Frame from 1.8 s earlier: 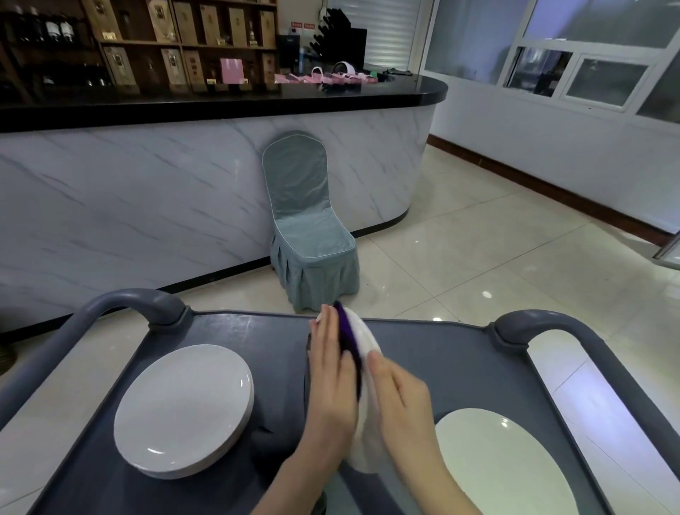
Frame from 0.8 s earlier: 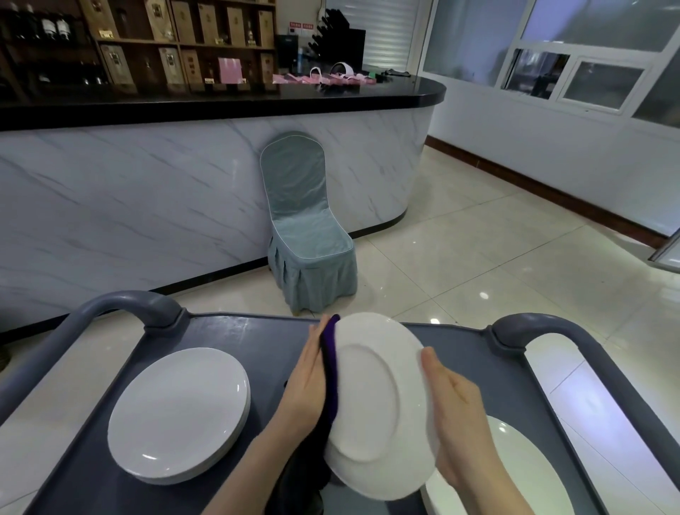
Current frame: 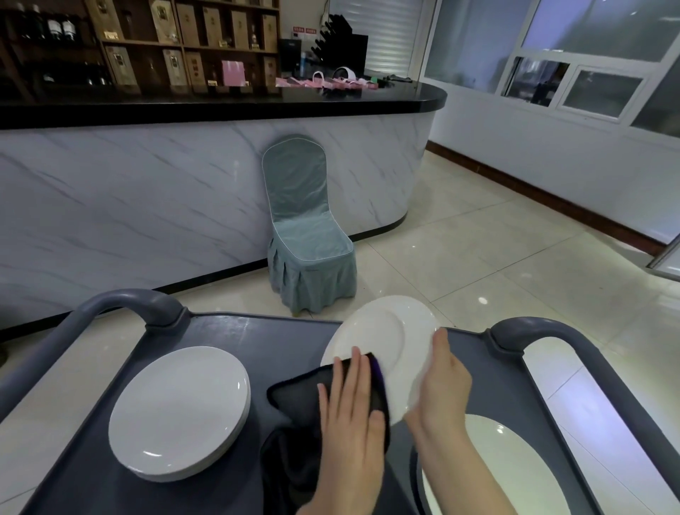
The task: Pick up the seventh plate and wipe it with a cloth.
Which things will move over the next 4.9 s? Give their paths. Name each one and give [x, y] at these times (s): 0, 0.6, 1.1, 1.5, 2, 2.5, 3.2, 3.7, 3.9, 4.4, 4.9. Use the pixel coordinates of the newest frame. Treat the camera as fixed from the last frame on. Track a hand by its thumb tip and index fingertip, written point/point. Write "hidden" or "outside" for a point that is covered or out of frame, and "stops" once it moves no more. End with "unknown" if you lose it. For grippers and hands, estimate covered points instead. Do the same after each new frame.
white round plate: [382, 361] [374, 357] [376, 406] [380, 367] [388, 369] [383, 373] [396, 376] [303, 379] [268, 390] [194, 406] [194, 413]
black and purple cloth: [303, 425] [312, 417] [345, 432] [326, 413] [331, 410] [319, 417] [312, 462] stops
left hand: [372, 406]/[360, 356] [375, 396]/[365, 344] [354, 325]/[347, 291] [389, 378]/[375, 333] [399, 399]/[395, 347] [391, 408]/[383, 355] [331, 390]/[330, 370] [261, 378]/[266, 367] [209, 392]/[205, 377] [119, 425]/[133, 400] [115, 429]/[113, 408]
right hand: [434, 328]/[412, 348] [424, 338]/[394, 357] [398, 368]/[398, 416] [428, 346]/[413, 382] [442, 346]/[425, 378] [441, 346]/[425, 380] [428, 346]/[446, 393] [308, 396]/[310, 361] [321, 385]/[319, 374] [242, 393]/[232, 385] [236, 395]/[231, 387]

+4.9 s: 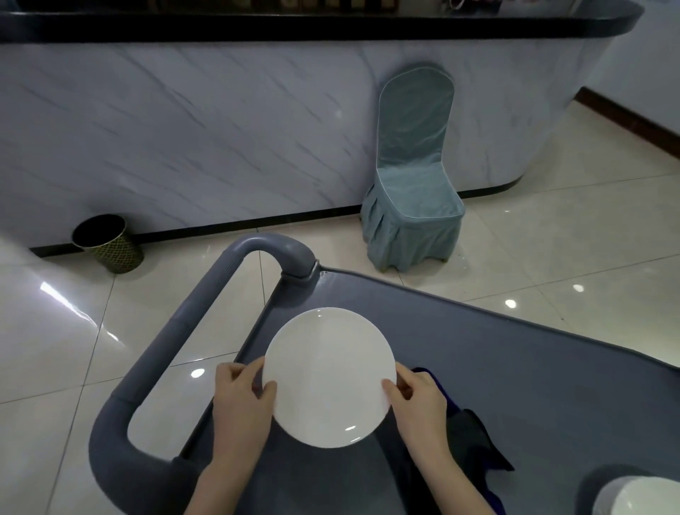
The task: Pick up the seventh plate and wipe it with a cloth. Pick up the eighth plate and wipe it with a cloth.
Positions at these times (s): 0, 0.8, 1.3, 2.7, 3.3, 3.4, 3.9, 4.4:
white round plate: [329, 377] [314, 369] stops
white round plate: [650, 501] [650, 501] outside [531, 483] [527, 436] [529, 434] [551, 416] [563, 429]
black and purple cloth: [462, 446] [462, 446] [462, 446] [558, 450] [535, 450] [543, 462] [531, 469] [491, 450]
left hand: [270, 384]/[267, 362] outside/[621, 503] outside/[641, 510] [589, 449]/[574, 443] outside/[610, 463] outside/[640, 500] outside/[643, 482] [571, 491]/[559, 421]
right hand: [386, 379]/[379, 368] outside outside [634, 483]/[614, 486] [667, 457]/[640, 440] [671, 459]/[649, 445] outside outside

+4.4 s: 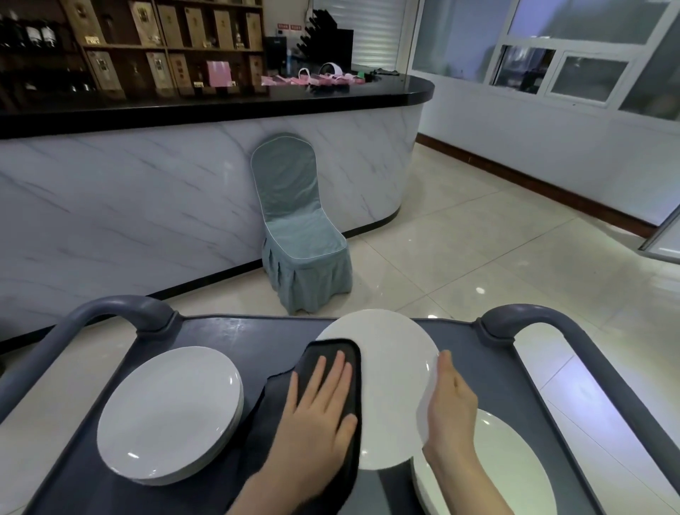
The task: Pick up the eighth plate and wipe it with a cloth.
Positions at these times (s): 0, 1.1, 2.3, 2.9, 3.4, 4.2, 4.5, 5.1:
white round plate: [374, 389] [378, 392] [361, 398] [356, 404] [357, 377] [351, 398] [363, 441] [366, 428]
black and purple cloth: [303, 419] [304, 419] [313, 452] [310, 454] [312, 444] [298, 439] [294, 446] [303, 439]
left hand: [347, 425]/[345, 377] [342, 408]/[341, 366] [299, 356]/[302, 372] [295, 361]/[294, 389] [292, 349]/[305, 357] [287, 358]/[295, 374] [336, 374]/[324, 379] [329, 358]/[318, 375]
right hand: [439, 353]/[422, 381] [444, 356]/[423, 377] [410, 353]/[396, 351] [401, 352]/[386, 351] [416, 343]/[400, 343] [396, 341]/[401, 374] [346, 369]/[369, 395] [354, 358]/[369, 384]

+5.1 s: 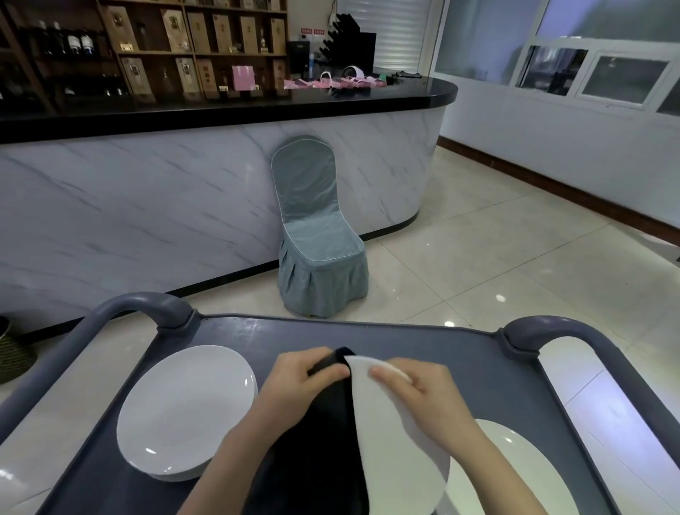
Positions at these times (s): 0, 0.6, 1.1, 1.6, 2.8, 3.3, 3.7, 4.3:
white round plate: [382, 440] [379, 427] [371, 408] [369, 423] [372, 428] [374, 433] [362, 405] [368, 449]
black and purple cloth: [317, 446] [305, 430] [308, 441] [308, 457] [303, 442] [300, 438] [309, 443] [300, 439]
left hand: [345, 365]/[334, 382] [343, 356]/[336, 370] [313, 353]/[310, 374] [309, 367]/[302, 392] [322, 351]/[315, 370] [331, 357]/[324, 372] [301, 354]/[307, 372] [349, 374]/[332, 386]
right hand: [371, 366]/[386, 394] [377, 352]/[380, 374] [412, 347]/[430, 381] [413, 358]/[430, 398] [390, 344]/[404, 375] [382, 358]/[385, 376] [402, 343]/[419, 382] [351, 368]/[358, 385]

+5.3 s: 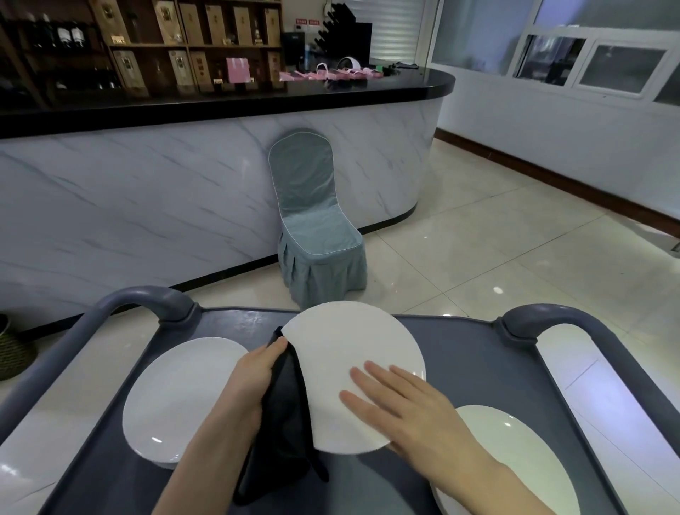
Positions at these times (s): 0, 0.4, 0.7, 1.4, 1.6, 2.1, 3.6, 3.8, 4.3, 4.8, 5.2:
white round plate: [352, 376] [347, 359] [362, 372] [374, 407] [382, 404] [374, 376] [387, 399] [389, 382] [372, 360] [259, 379] [217, 394]
black and purple cloth: [280, 425] [333, 407] [317, 398] [338, 423] [319, 425] [318, 408] [316, 412] [305, 414] [315, 440] stops
left hand: [288, 339]/[299, 350] [320, 324]/[316, 308] [377, 385]/[375, 329] [348, 349]/[353, 313] [336, 385]/[326, 339] [387, 391]/[377, 339] [365, 375]/[374, 335] [356, 398]/[362, 357] [317, 360]/[319, 339] [215, 377]/[202, 357] [147, 398]/[149, 378]
right hand: [379, 423]/[345, 397] [349, 376]/[341, 402] [391, 326]/[357, 337] [398, 354]/[368, 381] [428, 346]/[398, 366] [413, 348]/[381, 356] [428, 354]/[402, 375] [443, 341]/[419, 363] [374, 347]/[367, 361] [278, 377]/[289, 344] [273, 398]/[267, 380]

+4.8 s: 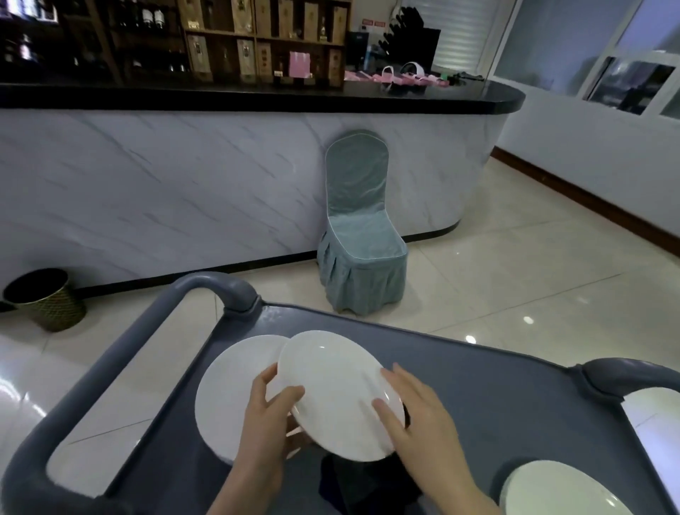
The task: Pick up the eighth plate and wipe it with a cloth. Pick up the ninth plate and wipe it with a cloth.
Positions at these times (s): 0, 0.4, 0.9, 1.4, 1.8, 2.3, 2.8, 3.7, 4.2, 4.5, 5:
white round plate: [340, 395] [287, 399] [268, 396] [257, 395] stops
white round plate: [563, 499] [563, 499] [563, 499] [563, 499] [563, 499] outside outside [464, 488] [483, 484] [496, 485] [493, 496]
black and purple cloth: [367, 483] [367, 483] [367, 483] [367, 483] [367, 483] [367, 483] [367, 483] [370, 458] [411, 438] [401, 455] [402, 467]
left hand: [300, 387]/[288, 363] [229, 395]/[229, 373] [201, 402]/[207, 377] [223, 405]/[227, 382] [429, 470]/[434, 462] outside/[516, 497] outside/[534, 514] [368, 462]/[354, 433] [406, 464]/[427, 453] [412, 461]/[400, 441] [417, 404]/[416, 404]
right hand: [369, 401]/[377, 365] [343, 414]/[337, 394] [321, 404]/[316, 379] [346, 400]/[343, 387] [502, 482]/[499, 455] outside outside [537, 471]/[524, 475] [551, 471]/[538, 472] [575, 474]/[566, 470] [580, 491]/[563, 485]

